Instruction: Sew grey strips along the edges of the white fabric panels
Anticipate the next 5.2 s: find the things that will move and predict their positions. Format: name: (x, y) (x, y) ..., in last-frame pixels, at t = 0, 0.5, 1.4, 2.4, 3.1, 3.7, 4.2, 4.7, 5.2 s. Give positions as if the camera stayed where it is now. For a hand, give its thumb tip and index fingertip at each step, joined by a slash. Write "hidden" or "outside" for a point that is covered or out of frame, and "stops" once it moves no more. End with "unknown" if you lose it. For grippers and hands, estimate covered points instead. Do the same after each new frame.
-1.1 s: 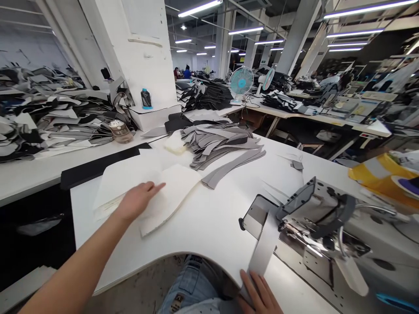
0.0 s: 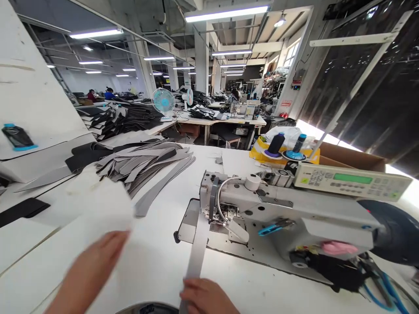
grey fabric strip: (197, 253) outside hidden (196, 297) (195, 297) (199, 296) (200, 299) (202, 274) (200, 264)
white fabric panel: (105, 222) (182, 281) (185, 270) (183, 267) (186, 232) (185, 225) (191, 209) (193, 201) (196, 193)
left hand: (130, 257)/(145, 241) (197, 250)/(200, 241) (200, 226)/(195, 229) (201, 223)/(198, 225) (198, 268)/(196, 262) (196, 252)/(197, 258) (198, 244)/(202, 248) (195, 242)/(200, 243) (203, 235)/(202, 241)
right hand: (187, 301)/(182, 281) (198, 284)/(195, 281) (207, 263)/(198, 260) (204, 260)/(199, 256) (207, 248)/(201, 244) (199, 294)/(197, 279) (198, 283)/(197, 260) (197, 286)/(196, 270) (197, 280)/(198, 263)

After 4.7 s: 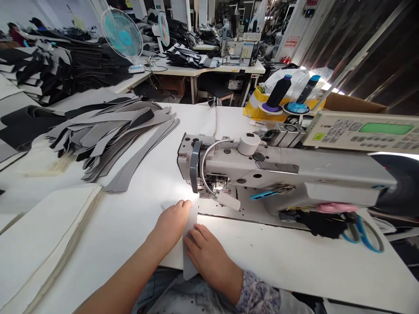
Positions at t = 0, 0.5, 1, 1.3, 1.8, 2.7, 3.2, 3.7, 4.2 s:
grey fabric strip: (190, 240) (188, 230) (187, 226) (190, 217) (189, 217) (196, 200) (203, 124) (208, 119) (208, 119)
white fabric panel: (169, 174) (172, 165) (181, 144) (183, 145) (183, 139) (190, 123) (192, 120) hidden hidden
grey fabric strip: (140, 152) (140, 152) (140, 152) (140, 152) (140, 152) (140, 152) (140, 152) (151, 175) (163, 201)
left hand: (180, 212)/(187, 211) (189, 204)/(189, 209) (191, 198)/(195, 199) (182, 205)/(193, 195) (188, 201)/(193, 200) (190, 190)/(191, 192) unknown
right hand: (186, 248)/(184, 235) (186, 244)/(186, 229) (187, 229)/(185, 217) (188, 232)/(186, 221) (189, 227)/(188, 217) (194, 213)/(188, 209) (199, 216)/(190, 209) (197, 217)/(188, 212) (185, 228)/(173, 222)

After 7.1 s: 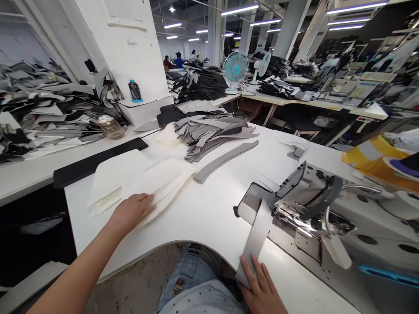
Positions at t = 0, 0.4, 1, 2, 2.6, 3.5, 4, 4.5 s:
grey fabric strip: (258, 237) (258, 239) (265, 245) (260, 274) (258, 271) (252, 263) (257, 264) (256, 272)
white fabric panel: (152, 185) (174, 184) (240, 194) (257, 247) (255, 243) (252, 234) (259, 210) (263, 202)
left hand: (150, 204)/(153, 199) (158, 194)/(153, 198) (222, 220)/(234, 214) (263, 208)/(256, 206) (264, 207)/(257, 205) unknown
right hand: (243, 288)/(240, 283) (248, 294)/(237, 282) (261, 249)/(255, 231) (264, 247)/(258, 234) (263, 243)/(259, 232) (263, 233)/(257, 224) (267, 234)/(263, 226) (255, 267)/(255, 250)

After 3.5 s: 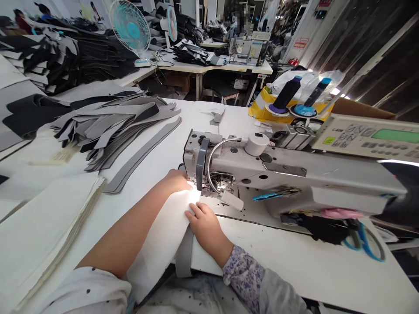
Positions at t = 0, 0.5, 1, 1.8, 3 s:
grey fabric strip: (185, 255) (186, 255) (186, 265) (188, 246) (190, 220)
white fabric panel: (164, 237) (165, 208) (166, 196) (170, 176) (183, 144)
right hand: (193, 217)/(186, 212) (194, 218)/(190, 212) (185, 258)/(182, 243) (186, 246)/(186, 233) (186, 237)/(186, 224)

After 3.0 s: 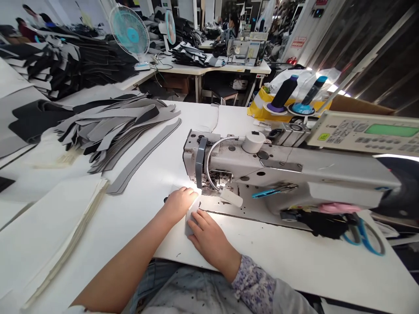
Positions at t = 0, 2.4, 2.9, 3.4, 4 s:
grey fabric strip: (192, 218) (210, 120) stops
white fabric panel: (183, 144) (196, 118) hidden hidden hidden
grey fabric strip: (143, 154) (143, 154) (144, 155) (188, 248) (190, 242)
left hand: (188, 200)/(193, 202) (161, 164)/(162, 159) (139, 189)/(147, 186) (186, 211)/(188, 203) (195, 200)/(198, 190)
right hand: (188, 235)/(187, 222) (197, 214)/(190, 208) (195, 216)/(186, 209) (192, 245)/(184, 238) (197, 240)/(187, 231)

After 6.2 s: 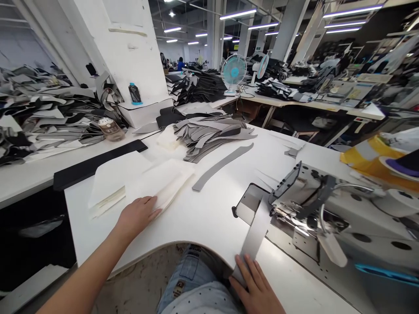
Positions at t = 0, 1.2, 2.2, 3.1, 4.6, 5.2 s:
grey fabric strip: (255, 237) (282, 208) (260, 271) (259, 270) (263, 271) (263, 263)
white fabric panel: (154, 185) (240, 246) (236, 242) (233, 240) (245, 202) (250, 188)
left hand: (157, 206)/(157, 201) (261, 212)/(251, 206) (264, 206)/(260, 205) (264, 207)/(260, 206) (261, 225)/(259, 232) (261, 217)/(262, 221)
right hand: (240, 289)/(231, 277) (267, 263)/(257, 255) (261, 245)/(254, 235) (261, 240)/(255, 235) (253, 268)/(252, 254) (254, 253)/(253, 235)

